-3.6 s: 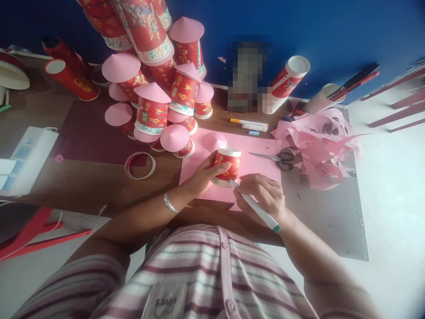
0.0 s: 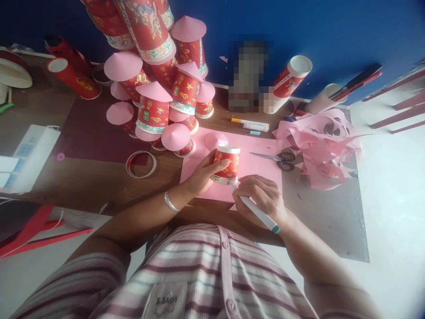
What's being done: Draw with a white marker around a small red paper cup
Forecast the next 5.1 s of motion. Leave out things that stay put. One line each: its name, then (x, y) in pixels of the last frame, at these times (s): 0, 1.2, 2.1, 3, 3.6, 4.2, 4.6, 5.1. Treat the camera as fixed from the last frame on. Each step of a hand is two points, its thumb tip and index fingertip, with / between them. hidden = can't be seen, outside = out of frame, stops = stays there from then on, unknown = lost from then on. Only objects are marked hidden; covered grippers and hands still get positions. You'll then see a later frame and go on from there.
small red paper cup: (226, 165) (226, 164) (226, 165) (227, 167) (225, 162) (225, 163) (223, 160) (219, 151)
white marker with green end: (257, 211) (261, 214) (257, 213) (260, 218) (263, 213) (260, 215) (262, 202) (257, 184)
left hand: (229, 160)/(232, 154) (228, 158)/(232, 153) (231, 161)/(231, 157) (232, 163)/(230, 158) (227, 158)/(231, 152) (227, 159)/(230, 154) (227, 155)/(228, 150) (223, 144)/(224, 144)
right hand: (239, 190)/(236, 200) (241, 190)/(239, 201) (237, 189)/(236, 199) (237, 194)/(236, 203) (239, 193)/(239, 200) (236, 197)/(233, 203) (241, 185)/(239, 188) (237, 172)/(237, 173)

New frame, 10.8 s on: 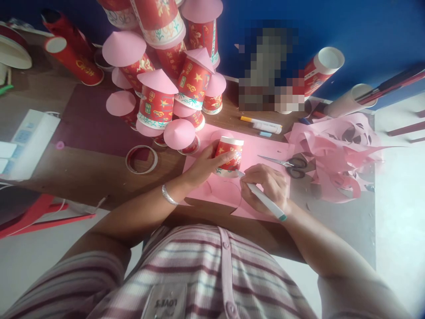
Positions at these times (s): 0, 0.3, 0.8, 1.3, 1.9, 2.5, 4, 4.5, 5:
white marker with green end: (264, 198) (262, 198) (261, 201) (259, 203) (261, 201) (258, 205) (257, 208) (255, 206) (262, 210)
right hand: (244, 178)/(243, 185) (244, 178)/(242, 186) (242, 180)/(241, 187) (240, 182)/(238, 189) (240, 184)/(238, 190) (240, 184)/(238, 193) (240, 185)/(237, 193) (239, 184)/(236, 192) (239, 188)/(239, 196)

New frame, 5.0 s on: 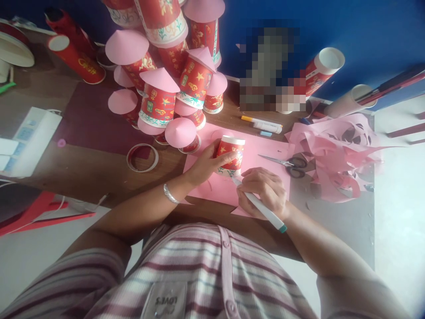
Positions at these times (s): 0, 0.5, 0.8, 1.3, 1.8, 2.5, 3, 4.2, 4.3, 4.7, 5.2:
small red paper cup: (230, 156) (228, 153) (229, 153) (231, 152) (234, 149) (238, 147) stops
white marker with green end: (262, 208) (265, 203) (265, 203) (267, 179) (260, 181) (258, 180) (266, 186) (267, 198) stops
left hand: (238, 151)/(234, 147) (232, 145)/(234, 142) (232, 146)/(234, 141) (230, 144)/(232, 141) (229, 155)/(240, 141) (247, 173)/(238, 143) (243, 168)/(241, 146) stops
right hand: (239, 187)/(240, 194) (242, 186)/(241, 191) (242, 187)/(241, 191) (250, 172)/(247, 166) (246, 169)/(244, 172) (247, 170)/(242, 169) (251, 176)/(246, 165) (247, 177)/(247, 179) stops

